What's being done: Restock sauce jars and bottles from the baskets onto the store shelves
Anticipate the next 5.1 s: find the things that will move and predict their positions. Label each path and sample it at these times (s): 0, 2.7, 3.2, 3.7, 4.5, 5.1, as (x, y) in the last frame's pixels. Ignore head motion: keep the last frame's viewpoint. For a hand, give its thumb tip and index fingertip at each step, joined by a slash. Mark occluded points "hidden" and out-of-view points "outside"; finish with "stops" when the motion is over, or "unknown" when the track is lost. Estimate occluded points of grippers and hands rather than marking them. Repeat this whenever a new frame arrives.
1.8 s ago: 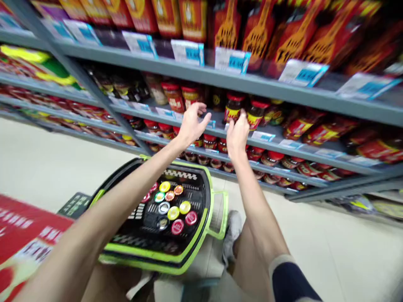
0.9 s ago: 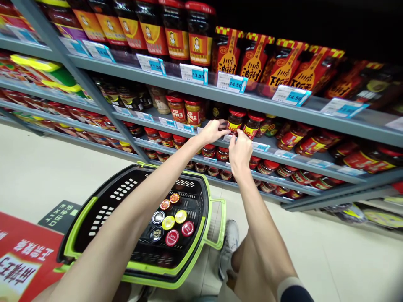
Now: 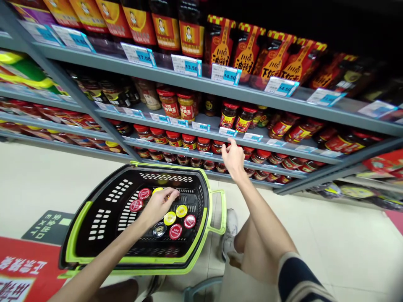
chili jar with orange label and checkered lid: hidden (174, 202) (168, 187) (160, 179) (157, 175) (163, 184)
left hand: (178, 191)/(179, 196) (184, 198)/(182, 192) (155, 195)/(165, 166) (141, 173)/(164, 164) (146, 169)/(165, 167) (153, 178)/(163, 172)
right hand: (225, 145)/(229, 139) (212, 147)/(214, 152) (178, 180)/(170, 185) (170, 190)/(176, 176) (171, 182)/(169, 176) (164, 192)/(170, 174)

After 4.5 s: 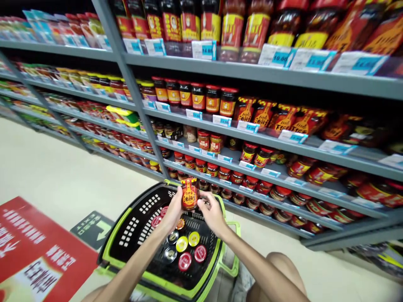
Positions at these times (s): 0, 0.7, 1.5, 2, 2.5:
chili jar with orange label and checkered lid: (190, 194) (190, 202) (191, 200) (194, 201) (216, 194)
left hand: (184, 187)/(194, 188) (183, 196)/(191, 192) (192, 198)/(192, 193) unknown
right hand: (198, 201)/(197, 196) (191, 209)/(197, 195) (192, 207)/(196, 192) (194, 208)/(199, 193) (217, 203)/(222, 186)

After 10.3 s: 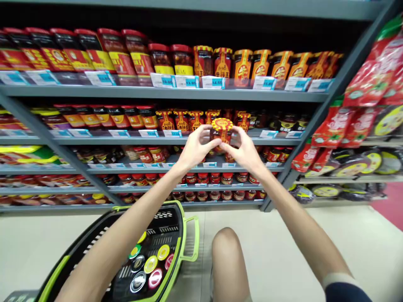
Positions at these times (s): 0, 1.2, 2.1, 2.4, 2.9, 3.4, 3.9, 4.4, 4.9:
chili jar with orange label and checkered lid: (222, 134) (231, 121) (230, 121) (226, 126) hidden hidden hidden hidden hidden
yellow-lidded sauce jar: (150, 264) (150, 264) (150, 264) (150, 264) (150, 264) (154, 271) (145, 253) (136, 223) (141, 212)
left hand: (222, 143)/(217, 129) (231, 125)/(228, 112) (237, 127)/(234, 111) (218, 147)/(218, 138) (104, 239)/(108, 237) (83, 254)/(90, 250) (94, 248)/(101, 247) (128, 224)/(146, 222) (135, 214)/(144, 218)
right hand: (219, 146)/(225, 128) (227, 126)/(231, 112) (243, 122)/(242, 112) (249, 133)/(246, 121) (157, 245)/(158, 245) (152, 280)/(149, 258) (139, 259)/(141, 249) (140, 203)/(140, 205) (147, 208)/(150, 202)

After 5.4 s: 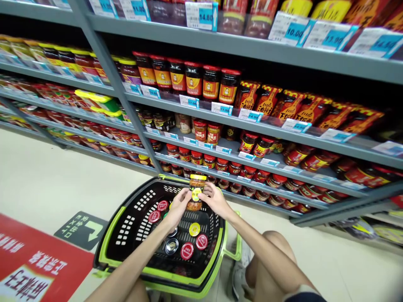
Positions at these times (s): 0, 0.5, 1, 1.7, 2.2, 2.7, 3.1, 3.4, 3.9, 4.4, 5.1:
yellow-lidded sauce jar: (196, 193) (226, 144) (232, 136) (233, 132) (235, 132) (232, 136) stops
yellow-lidded sauce jar: (195, 230) (195, 230) (195, 230) (195, 230) (195, 230) (195, 230) (195, 230) (195, 232) (186, 216) (187, 197) (207, 188)
left hand: (193, 191)/(194, 192) (228, 149)/(228, 140) (226, 140)/(226, 136) (231, 137)/(230, 138) (231, 137)/(231, 140) (188, 199)/(190, 198) (172, 212)/(172, 215) unknown
right hand: (199, 198)/(200, 183) (228, 151)/(234, 134) (230, 145)/(235, 133) unknown

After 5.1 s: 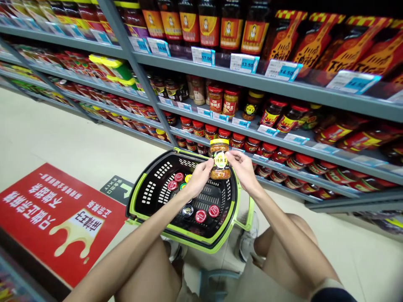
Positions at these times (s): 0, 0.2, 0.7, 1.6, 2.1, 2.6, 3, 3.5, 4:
yellow-lidded sauce jar: (220, 159) (220, 158) (252, 107) (249, 105) (250, 106) (249, 107) stops
left hand: (214, 158)/(221, 161) (219, 158)/(216, 150) (249, 114)/(246, 103) (246, 111)/(248, 104) (245, 111)/(244, 115) (240, 119)/(245, 111) (222, 151)/(227, 145) (202, 187)/(204, 186) (203, 187)/(204, 187)
right hand: (225, 153)/(226, 153) (228, 151)/(227, 150) (252, 115)/(258, 101) (251, 111)/(259, 96) (251, 112)/(256, 102) (251, 113)/(252, 110) (249, 122)/(253, 113) (246, 125)/(251, 116) (246, 111)/(254, 106)

